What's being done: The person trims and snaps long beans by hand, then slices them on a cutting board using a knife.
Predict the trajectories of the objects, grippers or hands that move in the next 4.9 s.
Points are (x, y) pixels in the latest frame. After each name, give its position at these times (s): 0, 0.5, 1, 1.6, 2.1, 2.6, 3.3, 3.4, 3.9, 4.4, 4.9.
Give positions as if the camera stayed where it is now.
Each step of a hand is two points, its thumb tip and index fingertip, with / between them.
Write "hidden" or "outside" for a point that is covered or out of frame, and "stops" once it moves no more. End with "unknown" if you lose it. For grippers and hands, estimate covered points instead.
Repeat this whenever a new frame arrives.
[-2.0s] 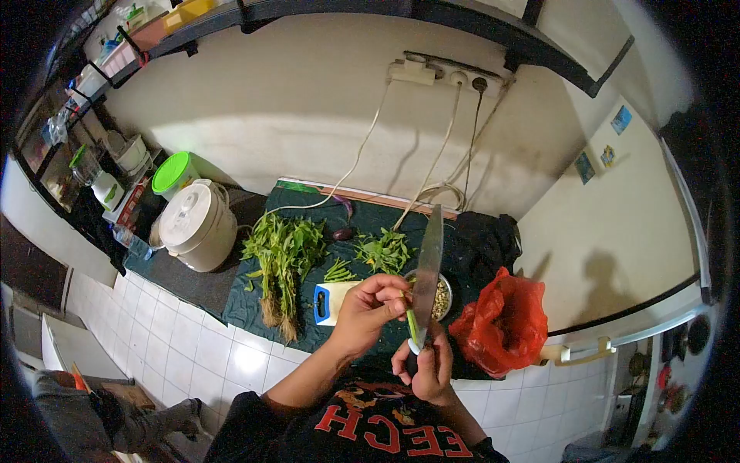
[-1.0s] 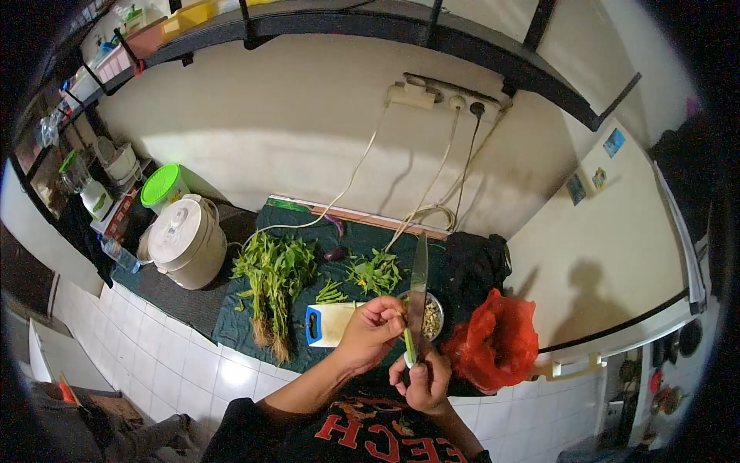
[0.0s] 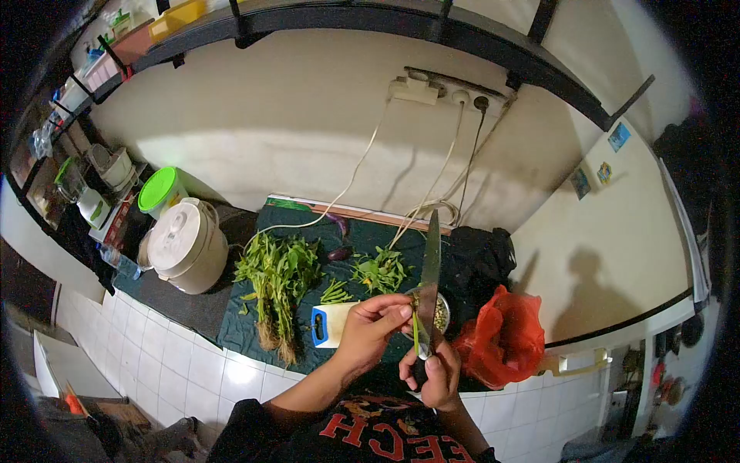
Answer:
kitchen knife with black handle: (428, 292) (439, 300) (433, 298) (411, 307) (396, 368) (392, 390) (397, 376) (396, 374) (390, 360) (388, 350) (381, 352)
green long bean piece: (416, 329) (428, 336) (427, 340) (407, 356) (329, 339) (353, 319) hidden hidden hidden hidden hidden
left hand: (403, 311)/(407, 299) (415, 319)/(420, 306) (420, 326)/(428, 314) (396, 337)/(414, 331) (340, 335)/(339, 335) (349, 322)/(350, 314) (353, 322)/(357, 320) (349, 322)/(353, 319) (347, 320)/(350, 315) (365, 314)/(362, 311) (339, 302)/(340, 298)
right hand: (436, 353)/(410, 329) (445, 359)/(427, 327) (440, 360)/(422, 344) (416, 361)/(416, 329) (404, 378)/(399, 363) (394, 402)/(398, 393) (402, 399)/(405, 390) (401, 396)/(404, 388) (387, 378)/(391, 372) (385, 378)/(389, 366) (378, 375)/(385, 364)

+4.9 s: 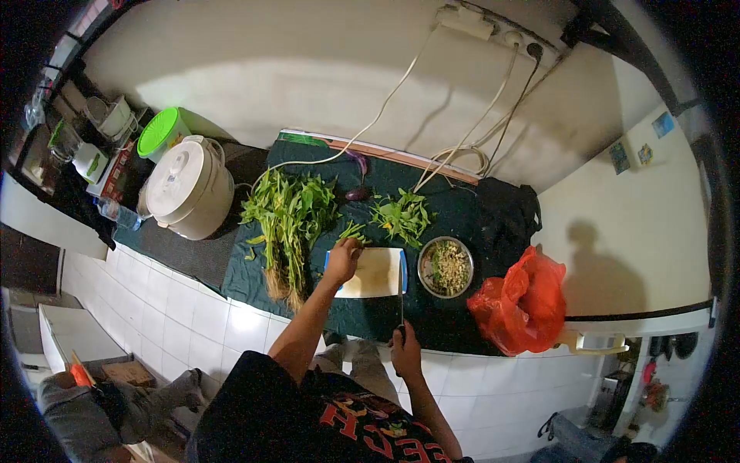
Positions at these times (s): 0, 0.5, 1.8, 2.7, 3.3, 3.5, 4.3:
kitchen knife with black handle: (401, 307) (404, 319) (399, 295) (390, 288) (390, 281) (390, 279) (386, 272)
left hand: (359, 248)/(359, 244) (375, 263)/(374, 260) (371, 279)/(379, 272) (374, 282)/(380, 275) (371, 281)/(377, 275) (372, 282)/(376, 277) (368, 277)/(371, 275)
right hand: (397, 332)/(405, 320) (397, 341)/(398, 343) (397, 320)/(405, 320) (388, 315)/(396, 319) (390, 305)/(398, 311) (389, 303)/(398, 309) (385, 296)/(390, 303)

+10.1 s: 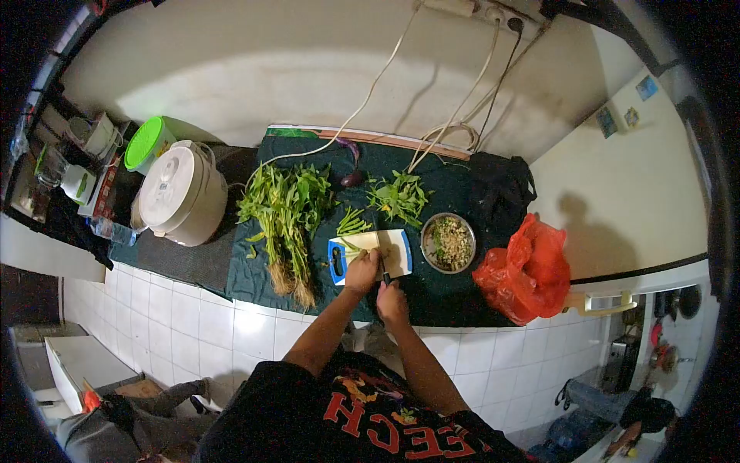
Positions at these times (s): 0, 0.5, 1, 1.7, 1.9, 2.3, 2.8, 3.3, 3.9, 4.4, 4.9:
kitchen knife with black handle: (382, 257) (385, 263) (390, 284) (414, 276) (414, 269) (406, 268) (398, 261) (390, 258) (389, 254) (386, 255) (384, 248)
green long bean piece: hidden (369, 257) (360, 252) (389, 251) (390, 253) (387, 254) (383, 253) (377, 255) stops
left hand: (374, 263)/(374, 254) (364, 266)/(363, 256) (348, 259)/(348, 254) (384, 257)/(382, 255) (384, 260)/(382, 259) (377, 264)/(384, 257) (374, 265)/(380, 258) (370, 267)/(378, 258) (370, 265)/(380, 258) (371, 264)/(377, 259) (367, 264)/(373, 260)
right hand: (385, 282)/(391, 290) (387, 282)/(396, 287) (403, 317)/(412, 320) (423, 304)/(429, 309) (423, 295)/(429, 299) (412, 293)/(420, 295) (400, 284)/(408, 285) (392, 285)/(400, 290) (390, 276)/(398, 279) (388, 277)/(394, 281) (387, 269)/(395, 274)

